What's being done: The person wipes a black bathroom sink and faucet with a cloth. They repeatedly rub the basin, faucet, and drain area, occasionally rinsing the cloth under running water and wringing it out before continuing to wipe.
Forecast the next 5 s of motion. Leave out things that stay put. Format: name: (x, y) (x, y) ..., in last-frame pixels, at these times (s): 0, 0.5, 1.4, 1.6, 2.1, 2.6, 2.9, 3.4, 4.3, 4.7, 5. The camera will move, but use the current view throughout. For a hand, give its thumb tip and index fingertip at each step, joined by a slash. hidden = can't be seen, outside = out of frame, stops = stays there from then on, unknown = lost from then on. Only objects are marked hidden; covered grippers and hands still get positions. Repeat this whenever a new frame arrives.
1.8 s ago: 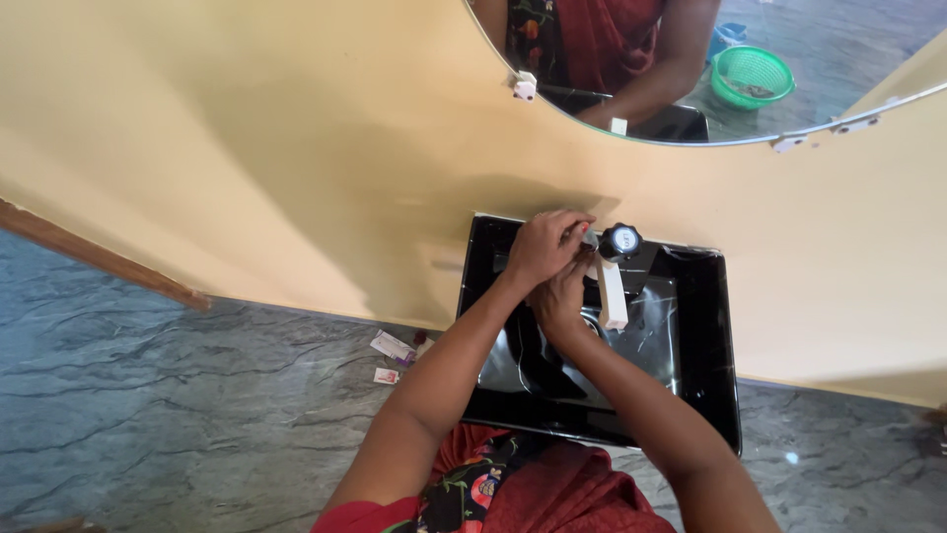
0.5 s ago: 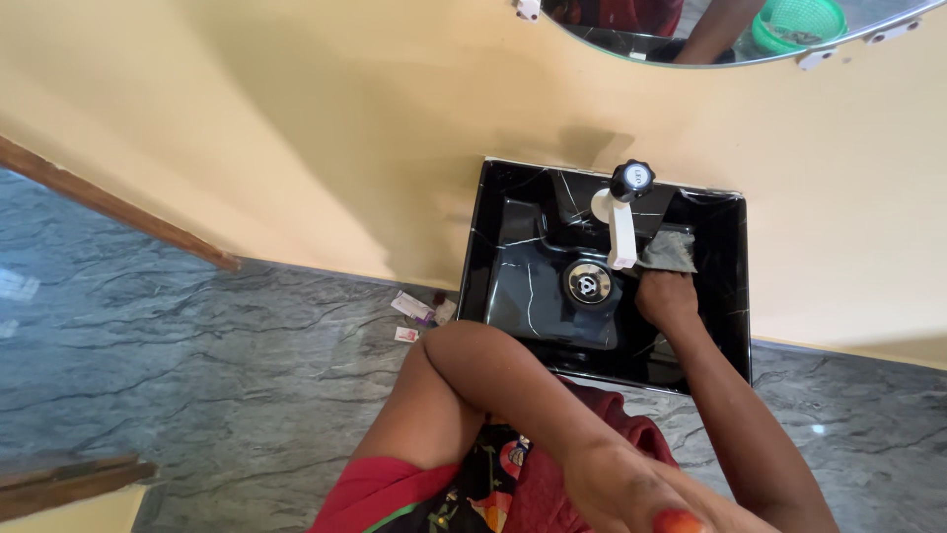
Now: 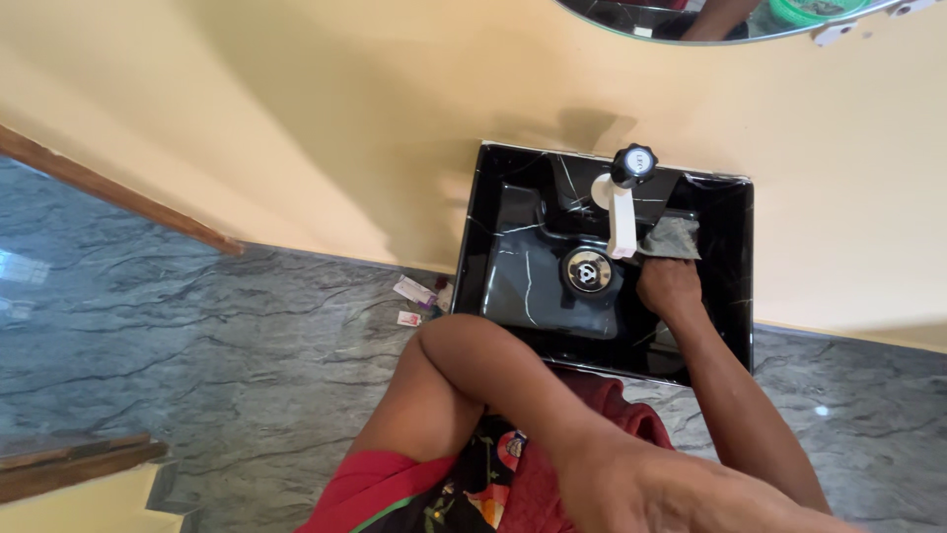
grey cleaning cloth: (670, 238) (673, 248) (673, 237) (667, 236) (688, 212) (685, 223) (672, 221) (649, 218) (636, 217) (607, 182) (611, 172)
left hand: (593, 501)/(757, 528) (465, 494)/outside (596, 521)/(662, 520) (611, 403)/(656, 363) outside outside (642, 258)/(699, 240) (598, 169)/(594, 168) (585, 167)/(585, 163) (592, 158)/(586, 151) (593, 158)/(590, 148)
right hand: (649, 272)/(653, 263) (649, 280)/(652, 263) (635, 278)/(661, 277) (619, 271)/(663, 277) (655, 258)/(680, 204) (659, 249)/(670, 210) (708, 222)/(703, 201) (606, 159)/(616, 162) (598, 177)/(602, 180) (642, 165)/(648, 162) (670, 160)/(652, 182)

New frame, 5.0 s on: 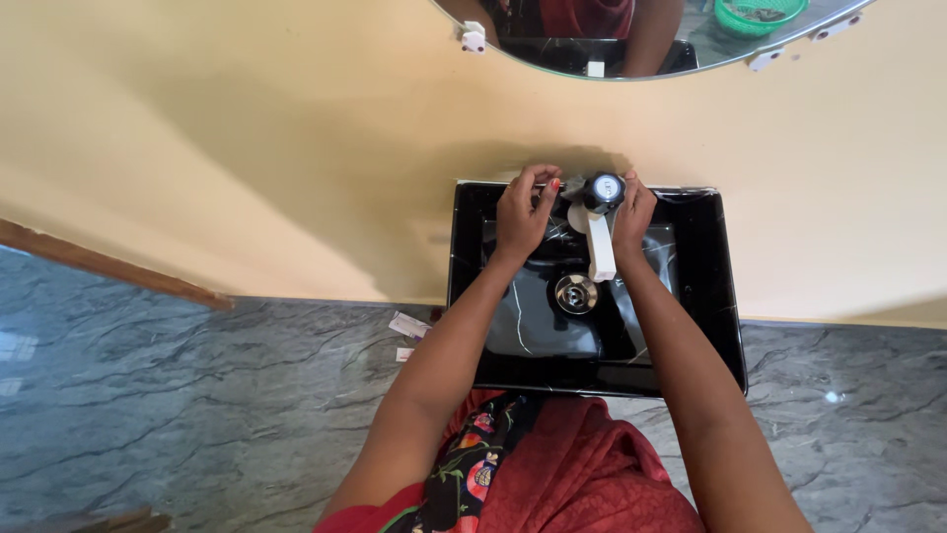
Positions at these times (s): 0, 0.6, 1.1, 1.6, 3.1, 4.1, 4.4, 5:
grey cleaning cloth: (577, 190) (606, 265) (617, 274) (615, 269) (654, 240) (618, 248) (656, 216) (502, 225)
left hand: (556, 181)/(553, 171) (550, 178)/(547, 181) (435, 469)/(515, 330) (424, 410)/(555, 306) (572, 180)/(575, 180) (555, 172)/(573, 180) stops
right hand: (633, 173)/(620, 194) (600, 261)/(610, 225) (595, 269)/(610, 230) (596, 260)/(613, 225) (667, 235)/(653, 212) (623, 231)/(618, 223) (629, 252)/(635, 214) (513, 265)/(504, 238)

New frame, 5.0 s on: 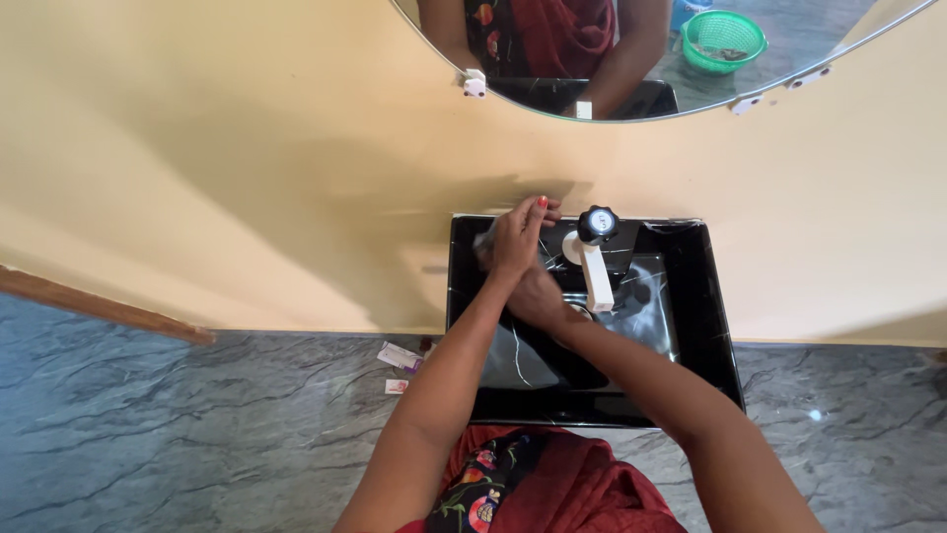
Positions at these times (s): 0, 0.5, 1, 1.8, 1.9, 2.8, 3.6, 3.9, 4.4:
grey cleaning cloth: (488, 247) (610, 310) (478, 256) (644, 266) (618, 245) (653, 261) (689, 261) (676, 246) (582, 322)
left hand: (542, 199)/(555, 203) (530, 195)/(548, 201) (535, 198)/(548, 201) (559, 203)/(565, 208) (564, 209)/(567, 214) (569, 219)/(569, 221) stops
right hand: (501, 287)/(492, 260) (623, 347)/(608, 311) (476, 311)/(478, 288) (657, 276)/(639, 259) (616, 254)/(609, 231) (654, 290)/(646, 259) (664, 304)/(690, 260) (672, 281)/(666, 242) (571, 367)/(571, 324)

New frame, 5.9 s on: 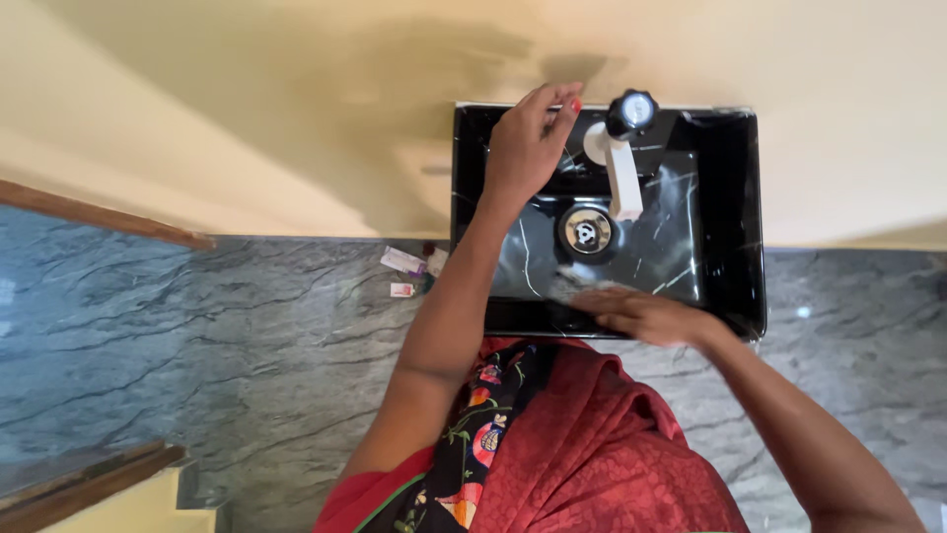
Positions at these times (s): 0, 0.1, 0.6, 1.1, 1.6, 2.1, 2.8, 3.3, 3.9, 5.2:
grey cleaning cloth: (583, 287) (525, 277) (489, 134) (541, 118) (554, 126) (513, 222) (549, 197) (582, 177) (463, 175) (623, 120)
left hand: (578, 102)/(578, 87) (555, 106)/(557, 83) (504, 191)/(449, 154) (502, 201)/(445, 153) (500, 201)/(459, 150) (508, 212)/(498, 191) (538, 195)/(537, 177) (586, 224)/(554, 201) (402, 120)/(422, 123) (630, 110)/(630, 92)
right hand: (597, 321)/(572, 301) (550, 315)/(524, 292) (489, 187)/(483, 138) (539, 143)/(549, 100) (545, 174)/(557, 170) (548, 210)/(550, 203) (576, 181)/(563, 192) (620, 144)/(598, 164) (707, 112)/(677, 129) (677, 101)/(661, 112)

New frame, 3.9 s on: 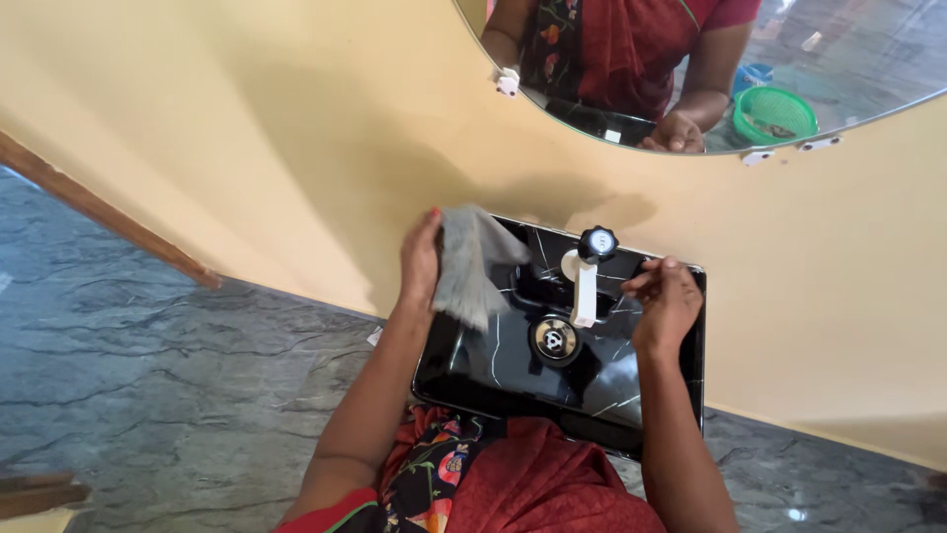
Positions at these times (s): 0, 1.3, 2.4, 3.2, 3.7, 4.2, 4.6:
grey cleaning cloth: (473, 264) (610, 254) (580, 242) (584, 255) (572, 304) (580, 304) (585, 306)
left hand: (438, 211)/(452, 217) (617, 248)/(620, 235) (577, 248)/(595, 229) (578, 222)/(586, 217) (587, 234)/(590, 231) (587, 237)/(587, 234) (579, 226)/(584, 225)
right hand: (671, 260)/(649, 268) (653, 249)/(641, 255) (597, 256)/(597, 244) (601, 283)/(590, 244) (576, 305)/(570, 283) (612, 287)/(597, 268) (627, 303)/(626, 289)

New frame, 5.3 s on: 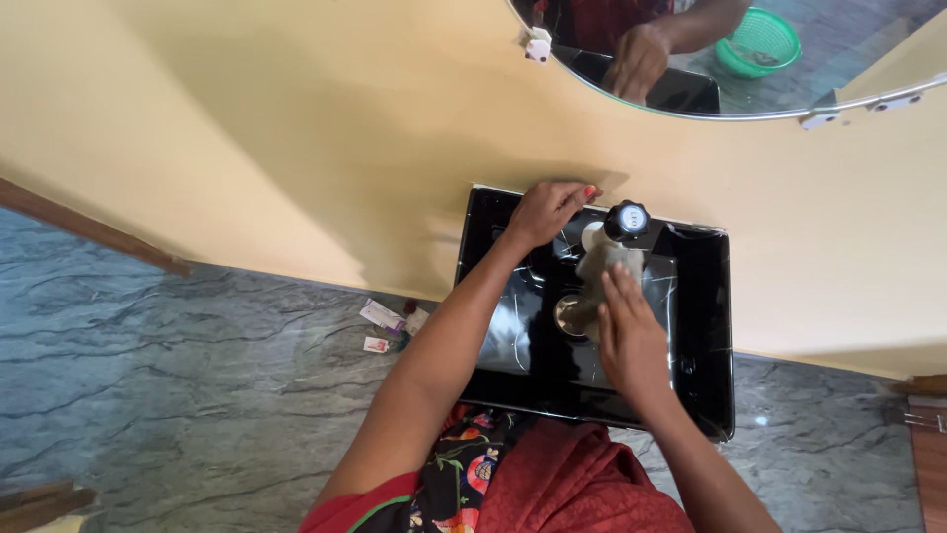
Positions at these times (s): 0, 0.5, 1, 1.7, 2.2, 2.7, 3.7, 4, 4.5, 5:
grey cleaning cloth: (605, 274) (587, 276) (597, 267) (584, 279) (609, 262) (581, 273) (592, 289) (720, 264) (584, 206) (602, 225)
left hand: (590, 189)/(593, 191) (598, 196)/(593, 197) (596, 197)/(588, 201) (598, 198)/(589, 202) (598, 200)/(589, 205) (597, 199)/(589, 201) (599, 196)/(595, 199) (602, 197)/(596, 202) (579, 209)/(580, 199) (582, 207)/(587, 189)
right hand: (604, 309)/(606, 276) (605, 255)/(602, 236) (628, 258)/(613, 266) (587, 287)/(587, 271) (602, 298)/(595, 275) (584, 278)/(598, 250) (621, 274)/(606, 280) (771, 248)/(759, 234) (599, 220)/(609, 203) (632, 194)/(606, 197)

